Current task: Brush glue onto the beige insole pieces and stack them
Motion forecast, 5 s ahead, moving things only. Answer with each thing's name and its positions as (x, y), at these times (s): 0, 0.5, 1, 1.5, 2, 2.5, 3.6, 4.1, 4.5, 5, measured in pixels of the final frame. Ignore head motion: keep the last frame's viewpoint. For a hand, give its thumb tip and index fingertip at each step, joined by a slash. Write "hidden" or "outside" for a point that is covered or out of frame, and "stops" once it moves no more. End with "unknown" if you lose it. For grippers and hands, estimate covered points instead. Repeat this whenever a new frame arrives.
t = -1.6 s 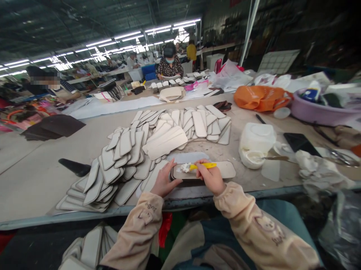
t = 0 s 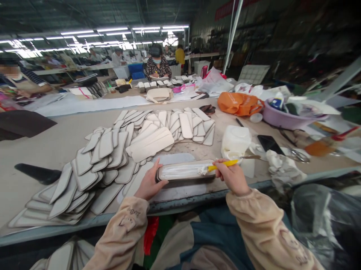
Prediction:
yellow glue brush: (220, 166) (231, 161) (238, 162) (255, 156) (253, 154) (251, 154) (233, 155) (216, 158) stops
thin beige insole liner: hidden hidden hidden (152, 146) (155, 144) (156, 143) (192, 166) (186, 168) stops
left hand: (166, 180)/(160, 159) (167, 180)/(162, 162) (166, 180)/(159, 159) (149, 162)/(146, 155) (145, 157)/(145, 154) (144, 154)/(144, 155) (166, 159)/(167, 156) (166, 167)/(161, 163) (164, 164)/(161, 163) (163, 171)/(161, 166)
right hand: (215, 163)/(213, 168) (228, 158)/(224, 162) (235, 158)/(231, 162) (253, 153)/(252, 152) (252, 151)/(247, 150) (249, 151)/(244, 151) (219, 159)/(227, 157) (208, 162)/(211, 157) stops

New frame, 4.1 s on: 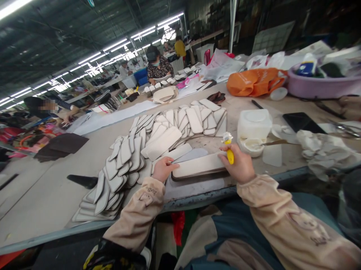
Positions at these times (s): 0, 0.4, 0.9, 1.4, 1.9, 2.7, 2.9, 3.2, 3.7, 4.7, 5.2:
yellow glue brush: (229, 150) (228, 150) (227, 151) (225, 151) (223, 157) (232, 150) (231, 151) (231, 150) (261, 140) (244, 149) (240, 149)
dark-edged beige insole piece: (200, 168) (200, 168) (200, 168) (200, 168) (200, 168) (202, 167) (203, 167) (203, 167) (216, 174) (239, 198) (235, 197)
thin beige insole liner: (199, 164) (199, 165) (198, 165) (196, 166) (196, 166) (199, 166) (199, 166) (199, 166) (206, 173) (226, 194) (225, 193)
left hand: (179, 165)/(174, 162) (177, 162)/(174, 162) (176, 170)/(174, 165) (177, 169)/(174, 165) (178, 169)/(174, 164) (175, 169)/(173, 163) (176, 169)/(174, 163) (176, 169)/(173, 164) (185, 194)/(185, 177) (225, 197)/(225, 195) (228, 207)/(228, 197)
right hand: (221, 155)/(223, 149) (221, 155)/(222, 150) (220, 156)/(222, 150) (218, 158)/(218, 155) (219, 162)/(219, 161) (225, 157)/(226, 151) (225, 158)/(227, 153) (226, 157)/(226, 152) (237, 152)/(254, 144) (228, 156)/(239, 150) (224, 158)/(236, 149)

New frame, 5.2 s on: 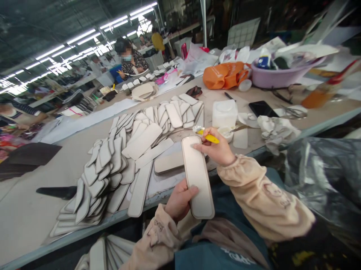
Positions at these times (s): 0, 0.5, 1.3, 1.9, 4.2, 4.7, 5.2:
yellow glue brush: (207, 137) (208, 135) (209, 137) (208, 136) hidden (178, 154) (170, 157)
dark-edged beige insole piece: (197, 177) (199, 177) (198, 174) (198, 177) outside hidden hidden
thin beige insole liner: (197, 177) (199, 177) (198, 173) (198, 177) outside hidden hidden
left hand: (199, 188)/(202, 180) (200, 194)/(203, 183) (200, 199)/(202, 184) (198, 201)/(202, 186) outside (156, 176)/(157, 172) (158, 175)/(160, 171)

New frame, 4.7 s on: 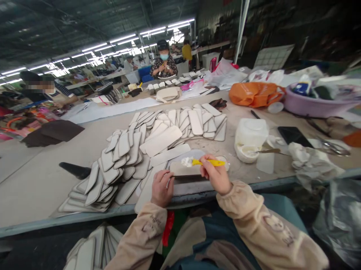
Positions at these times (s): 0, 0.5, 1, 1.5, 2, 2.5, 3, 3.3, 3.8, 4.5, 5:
yellow glue brush: (204, 163) (191, 163) (234, 158) (192, 166) (229, 158) (234, 155) (229, 158) (232, 159) (264, 150) (260, 150) (262, 149)
left hand: (172, 179)/(174, 175) (173, 178)/(176, 175) (174, 177)/(176, 175) (174, 176)/(176, 174) (174, 177)/(176, 174) (174, 176)/(176, 175) (174, 176)/(176, 174) (174, 176)/(176, 174) (164, 169)/(165, 165) (159, 164)/(159, 163) (159, 163)/(155, 162)
right hand: (203, 158)/(201, 163) (191, 160)/(189, 166) (232, 154)/(230, 160) (190, 161)/(190, 167) (226, 155)/(225, 163) (231, 151)/(229, 157) (226, 154)/(223, 160) (228, 156)/(226, 163) (259, 146)/(255, 148) stops

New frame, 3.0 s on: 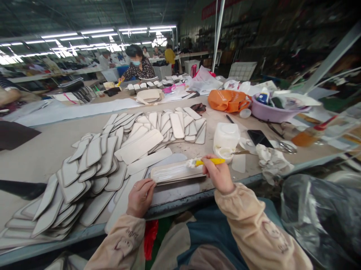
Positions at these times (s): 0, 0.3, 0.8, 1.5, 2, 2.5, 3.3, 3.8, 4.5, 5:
yellow glue brush: (206, 162) (210, 163) (236, 154) (232, 154) (234, 153) (229, 154) (213, 158) (219, 153) (214, 155) (207, 153)
thin beige insole liner: (149, 160) (149, 160) (149, 160) (152, 160) (148, 159) (148, 159) (143, 163) (169, 178) (175, 166) (178, 170)
left hand: (154, 185)/(155, 183) (153, 185)/(155, 182) (142, 178)/(143, 173) (138, 172)/(137, 171) (137, 171)/(133, 170) (134, 169)/(130, 168) (125, 165)/(124, 164) (137, 177)/(138, 176) (150, 161)/(148, 157) (155, 168)/(154, 166)
right hand: (204, 159)/(202, 164) (205, 161)/(204, 167) (231, 150)/(229, 152) (227, 149)/(227, 152) (229, 149)/(227, 152) (225, 151)/(223, 154) (210, 158)/(206, 159) (207, 162)/(214, 155) (205, 159)/(212, 156) (198, 158)/(202, 154)

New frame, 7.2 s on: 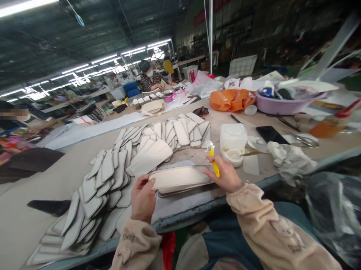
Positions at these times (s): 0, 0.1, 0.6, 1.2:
yellow glue brush: (214, 160) (211, 162) (214, 167) (217, 170)
thin beige insole liner: (182, 178) (177, 176) (176, 168) (178, 172)
left hand: (154, 179)/(148, 178) (151, 174)/(144, 172) (143, 149)/(144, 145) (153, 154)/(152, 148)
right hand: (204, 171)/(209, 164) (201, 175)/(207, 166) (203, 173)/(213, 171) (205, 175)/(215, 171)

